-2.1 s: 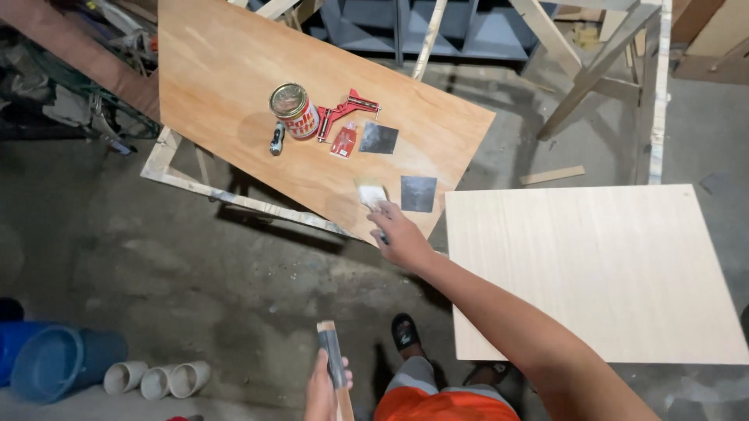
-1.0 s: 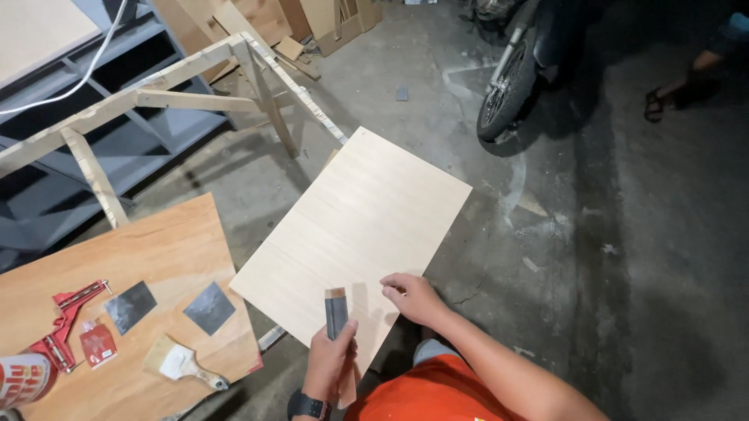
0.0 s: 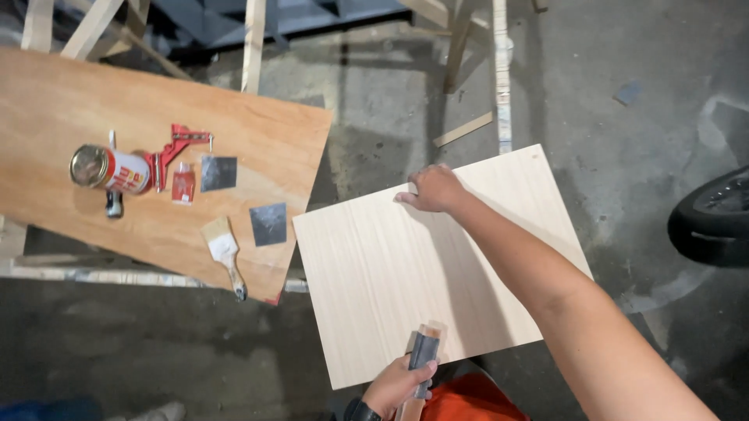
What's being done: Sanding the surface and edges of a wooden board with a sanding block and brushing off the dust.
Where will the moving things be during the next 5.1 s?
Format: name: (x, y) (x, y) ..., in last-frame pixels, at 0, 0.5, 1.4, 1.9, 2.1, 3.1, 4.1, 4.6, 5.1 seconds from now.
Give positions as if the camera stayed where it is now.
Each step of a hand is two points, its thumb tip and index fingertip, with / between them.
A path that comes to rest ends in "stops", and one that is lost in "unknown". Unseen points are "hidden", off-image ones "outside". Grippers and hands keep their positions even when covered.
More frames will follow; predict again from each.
pale wooden board: (442, 260) (439, 247) (519, 221) (453, 239) (444, 240) (449, 246) (443, 256) stops
wooden sanding block with dark sandpaper: (420, 368) (402, 368) (456, 128) (479, 144) (473, 149) (456, 165) (415, 284) (422, 304) (421, 315)
left hand: (437, 357)/(437, 363) (408, 351)/(415, 342) (469, 145)/(457, 139) (481, 158)/(466, 160) (473, 161)/(462, 162) (465, 175)/(463, 168) (428, 265)/(441, 265) (428, 266)/(453, 266) (421, 288)/(430, 281)
right hand: (393, 197)/(414, 187) (413, 153)/(434, 149) (584, 291)/(579, 285) (483, 319)/(474, 317) (471, 320)/(461, 312) (492, 325)/(478, 318) (417, 300)/(431, 280) (428, 310)/(430, 293) (415, 311)/(425, 304)

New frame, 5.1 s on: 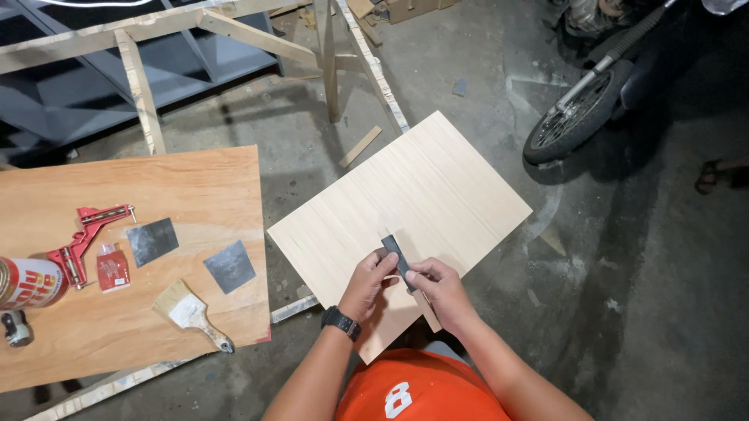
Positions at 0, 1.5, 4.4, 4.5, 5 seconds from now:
wooden sanding block with dark sandpaper: (408, 276) (397, 269) (525, 263) (529, 262) (517, 265)
left hand: (400, 253)/(402, 249) (236, 336)/(223, 326) outside/(615, 407) (504, 331)/(488, 303) (400, 297)/(380, 286)
right hand: (403, 273)/(407, 267) (393, 258)/(385, 247) (530, 252)/(522, 237) (534, 250)/(525, 235) (522, 250)/(513, 236)

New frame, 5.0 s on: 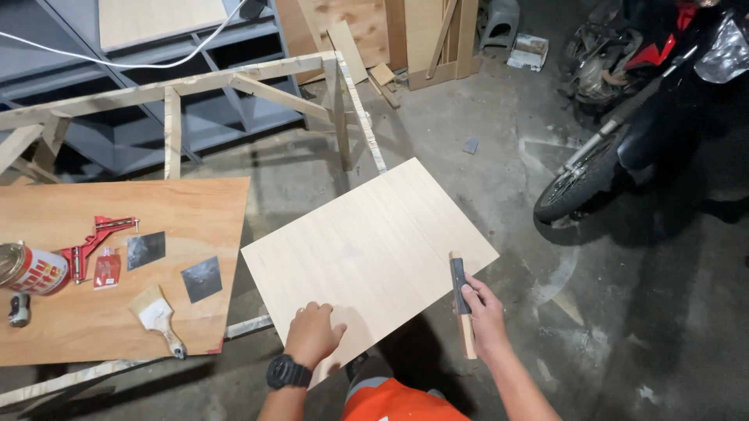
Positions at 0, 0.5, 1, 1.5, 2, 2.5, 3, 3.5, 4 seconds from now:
wooden sanding block with dark sandpaper: (462, 303) (455, 307) (477, 331) (467, 317) (444, 300) (502, 312) (462, 304) (429, 295) (367, 186)
left hand: (344, 324)/(330, 312) (413, 295)/(406, 268) (415, 240)/(408, 222) (400, 259)/(398, 246) (341, 289)/(319, 274) (389, 291)/(364, 274) (351, 261)/(341, 255) (329, 249)/(318, 238) (331, 252)/(319, 240)
right hand: (466, 288)/(462, 274) (458, 294)/(458, 279) (482, 324)/(486, 313) (473, 304)/(474, 291) (445, 288)/(439, 274) (503, 301)/(497, 285) (461, 308)/(454, 290) (429, 304)/(420, 288) (365, 193)/(361, 182)

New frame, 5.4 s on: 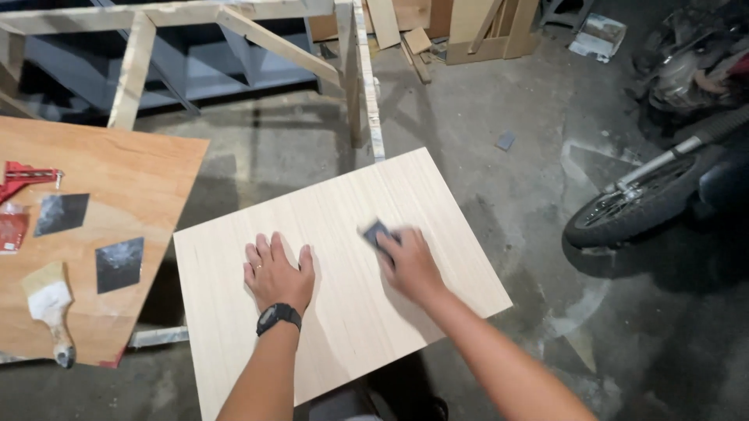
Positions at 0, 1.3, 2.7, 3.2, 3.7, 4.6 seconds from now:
wooden sanding block with dark sandpaper: (387, 246) (371, 260) (372, 270) (350, 209) (383, 327) (371, 332)
left hand: (306, 250)/(276, 238) (306, 254)/(274, 239) (301, 251)/(273, 238) (301, 251)/(273, 238) (296, 252)/(274, 237) (282, 262)/(271, 240)
right hand: (385, 255)/(377, 241) (369, 270)/(360, 257) (376, 284)/(365, 269) (353, 218)/(347, 208) (389, 343)/(373, 317) (375, 346)/(362, 332)

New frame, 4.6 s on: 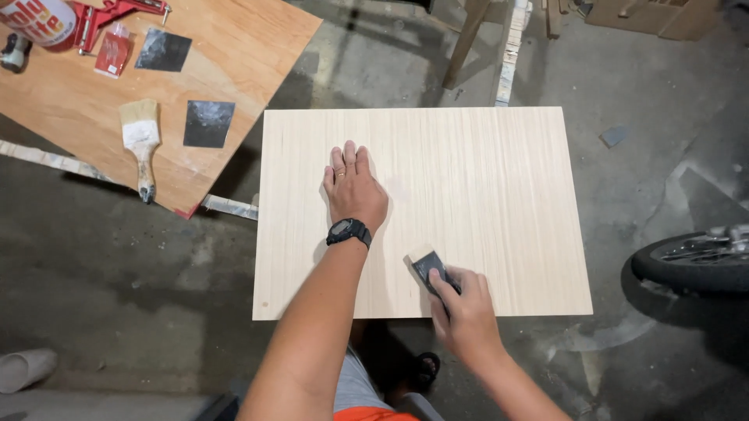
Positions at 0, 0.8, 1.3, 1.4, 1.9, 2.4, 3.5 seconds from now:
wooden sanding block with dark sandpaper: (439, 281) (407, 252) (417, 134) (417, 191) (422, 192) (413, 259) (457, 273)
right hand: (438, 295)/(431, 277) (409, 270)/(400, 254) (413, 148)/(413, 132) (415, 205)/(411, 190) (421, 211)/(419, 196) (411, 274)/(407, 257) (450, 282)/(454, 266)

